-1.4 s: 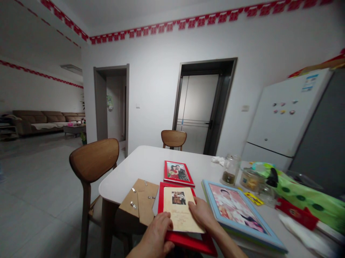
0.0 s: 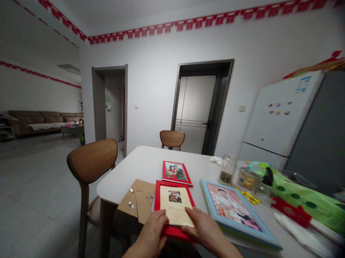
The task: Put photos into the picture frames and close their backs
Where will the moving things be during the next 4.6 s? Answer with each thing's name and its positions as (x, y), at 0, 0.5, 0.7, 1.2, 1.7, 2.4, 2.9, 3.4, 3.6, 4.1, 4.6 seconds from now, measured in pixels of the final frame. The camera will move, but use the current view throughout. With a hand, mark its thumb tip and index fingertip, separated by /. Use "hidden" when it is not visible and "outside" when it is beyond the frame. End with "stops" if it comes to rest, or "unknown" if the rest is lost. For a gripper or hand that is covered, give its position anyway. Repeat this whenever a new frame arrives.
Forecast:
cream paper insert with small picture: (176, 205) (175, 204) (175, 204) (176, 200) (174, 207) (174, 207) (170, 206) (171, 203) stops
left hand: (161, 240)/(170, 228) (164, 236)/(167, 218) (164, 235)/(167, 224) (161, 236)/(164, 208) (162, 237)/(164, 212) (166, 237)/(163, 210) (167, 234)/(165, 216) (166, 223)/(171, 211) (172, 224)/(173, 211) (173, 220)/(172, 220) (135, 221)/(135, 196)
right hand: (186, 227)/(184, 211) (188, 226)/(185, 211) (188, 222)/(184, 209) (189, 221)/(186, 210) (194, 226)/(186, 214) (195, 227)/(187, 214) (189, 222)/(183, 213) (189, 223)/(182, 213) (191, 220)/(183, 210) (183, 221)/(184, 223) (164, 215)/(166, 213)

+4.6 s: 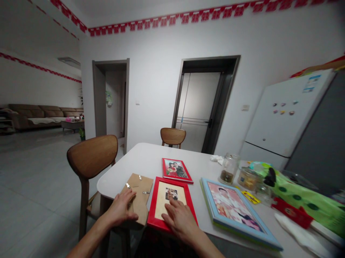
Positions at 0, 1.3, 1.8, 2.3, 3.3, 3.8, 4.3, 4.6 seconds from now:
red picture frame with purple wedding photo: (172, 204) (173, 203) (171, 203) (173, 203) (172, 206) (172, 207) (173, 213) (175, 213)
brown frame backing board: (136, 197) (172, 202) (170, 203) (173, 203) (170, 204) (169, 204) (171, 213) (174, 212)
left hand: (135, 217)/(136, 192) (174, 226)/(178, 224) (166, 234)/(167, 217) (168, 232)/(168, 215) (167, 237)/(167, 220) (166, 239)/(166, 221) (167, 251)/(169, 226) (175, 249)/(180, 232)
right hand: (164, 212)/(166, 210) (183, 222)/(179, 211) (178, 219)/(173, 213) (172, 233)/(167, 221) (167, 201)/(162, 198) (166, 198)/(161, 192) (171, 188)/(172, 190) (179, 186)/(177, 188)

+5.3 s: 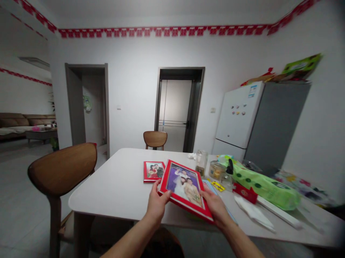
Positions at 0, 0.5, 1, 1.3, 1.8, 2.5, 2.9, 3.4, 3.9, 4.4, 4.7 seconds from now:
red picture frame with purple wedding photo: (185, 188) (204, 194) stops
red picture frame with red-dress couple photo: (154, 171) (154, 171) (156, 171) (157, 177) (152, 199) (147, 198) (147, 204) stops
brown frame backing board: hidden hidden hidden hidden hidden (147, 196) (147, 203) stops
left hand: (173, 190)/(164, 180) (190, 206)/(185, 193) (152, 202)/(149, 190) (152, 206)/(151, 190) (158, 227)/(163, 209) (135, 214)/(128, 197) (139, 234)/(141, 215) (138, 233)/(140, 216) (139, 235)/(140, 213) (139, 235)/(142, 213) (139, 237)/(139, 215)

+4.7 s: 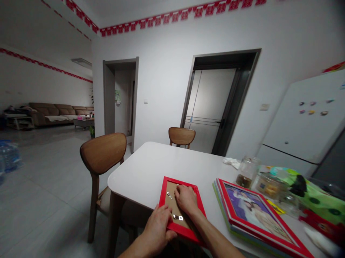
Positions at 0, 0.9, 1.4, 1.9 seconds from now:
red picture frame with red-dress couple photo: (182, 205) (181, 205) (187, 215) (181, 204)
brown frame backing board: (181, 204) (180, 201) (172, 190) (143, 192)
left hand: (175, 235)/(173, 212) (173, 233)/(174, 210) (163, 198)/(163, 186) (134, 190)/(134, 183)
right hand: (175, 188)/(175, 188) (184, 209)/(182, 198) (179, 193)/(178, 182) (201, 209)/(200, 197)

